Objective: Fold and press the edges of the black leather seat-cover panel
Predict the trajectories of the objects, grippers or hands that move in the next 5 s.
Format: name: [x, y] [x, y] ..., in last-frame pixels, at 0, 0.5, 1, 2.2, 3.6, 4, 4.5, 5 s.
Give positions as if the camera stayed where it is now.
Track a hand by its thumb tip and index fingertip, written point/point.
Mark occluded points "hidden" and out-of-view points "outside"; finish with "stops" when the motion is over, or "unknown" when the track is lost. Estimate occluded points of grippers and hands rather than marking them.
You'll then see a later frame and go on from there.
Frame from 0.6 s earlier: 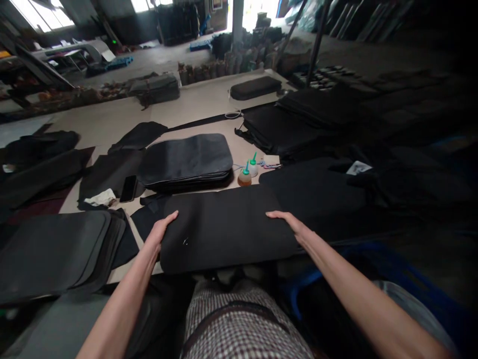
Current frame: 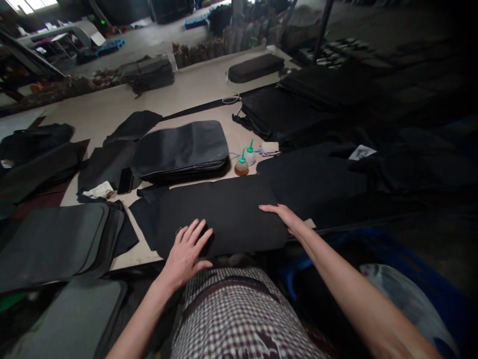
stack of long black leather panels: [222, 216] [222, 218] [203, 216] [196, 222] [201, 216] [206, 217] [202, 221] [204, 216]
left hand: [206, 257]/[208, 228] [187, 257]/[194, 235] [173, 241]/[183, 238] [159, 273]/[169, 267] [155, 238]/[164, 235] [159, 236]/[160, 236] [162, 231]/[162, 230] [160, 237]/[165, 234]
right hand: [262, 207]/[261, 209] [269, 229]/[268, 218] [181, 255]/[180, 238] [193, 226]/[195, 224] [189, 233]/[190, 235] [194, 227]/[196, 231] [180, 248]/[184, 236] [190, 233]/[190, 233]

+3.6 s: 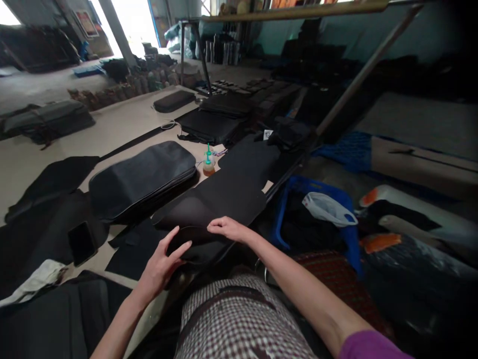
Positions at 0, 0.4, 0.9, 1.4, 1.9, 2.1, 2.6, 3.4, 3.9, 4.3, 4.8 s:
left hand: [179, 258]/[188, 245] [183, 252]/[183, 252] [183, 245]/[182, 245] [182, 254]/[187, 247] [183, 245]/[182, 244] [183, 244]/[181, 243] [178, 245]/[171, 233] [185, 255]/[186, 252] [183, 255]/[188, 236] [184, 253]/[185, 253] [184, 256]/[190, 251]
right hand: [209, 230]/[208, 234] [209, 224]/[211, 228] [210, 246]/[205, 236] [208, 232]/[208, 233] [207, 243]/[205, 236] [209, 244]/[205, 237] [209, 227]/[205, 210] [211, 246]/[200, 235] [208, 237]/[201, 238] [213, 258]/[201, 241] [208, 239]/[203, 238]

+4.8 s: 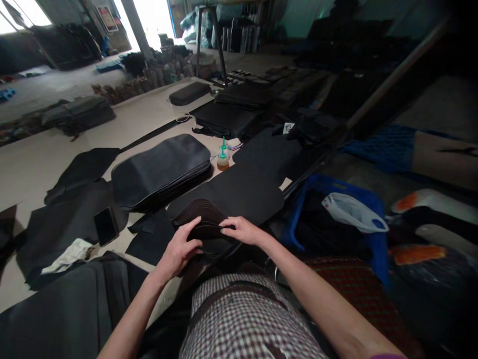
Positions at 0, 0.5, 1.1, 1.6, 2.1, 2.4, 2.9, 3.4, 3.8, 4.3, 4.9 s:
left hand: [198, 248]/[204, 243] [198, 247]/[202, 234] [201, 246]/[200, 244] [198, 246]/[199, 245] [198, 246]/[204, 237] [200, 245]/[199, 243] [198, 248]/[204, 243] [200, 246]/[200, 242] [197, 247]/[199, 245] [199, 244]/[199, 242] [199, 239]/[200, 237]
right hand: [222, 233]/[217, 231] [223, 232]/[216, 230] [225, 251]/[215, 232] [222, 241]/[215, 229] [222, 228]/[216, 225] [222, 247]/[214, 229] [222, 229]/[217, 225] [224, 245]/[215, 232] [222, 238]/[216, 229] [223, 240]/[215, 232] [218, 256]/[214, 232]

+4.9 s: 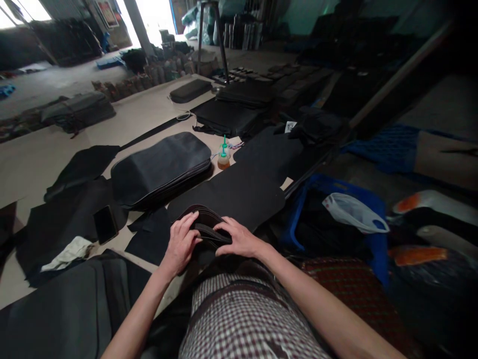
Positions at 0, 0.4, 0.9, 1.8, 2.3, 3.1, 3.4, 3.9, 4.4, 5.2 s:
left hand: [198, 239]/[200, 236] [196, 238]/[196, 232] [193, 265]/[195, 247] [199, 247]/[201, 243] [199, 247]/[202, 235] [198, 251]/[205, 242] [201, 249]/[201, 245] [198, 251]/[205, 244] [199, 247]/[199, 243] [199, 244]/[199, 242]
right hand: [217, 256]/[214, 232] [217, 236]/[213, 228] [217, 225]/[224, 212] [217, 235]/[208, 235] [218, 238]/[210, 237] [219, 237]/[212, 235] [219, 246]/[211, 237] [221, 237]/[212, 235] [219, 249]/[211, 237] [217, 250]/[211, 238]

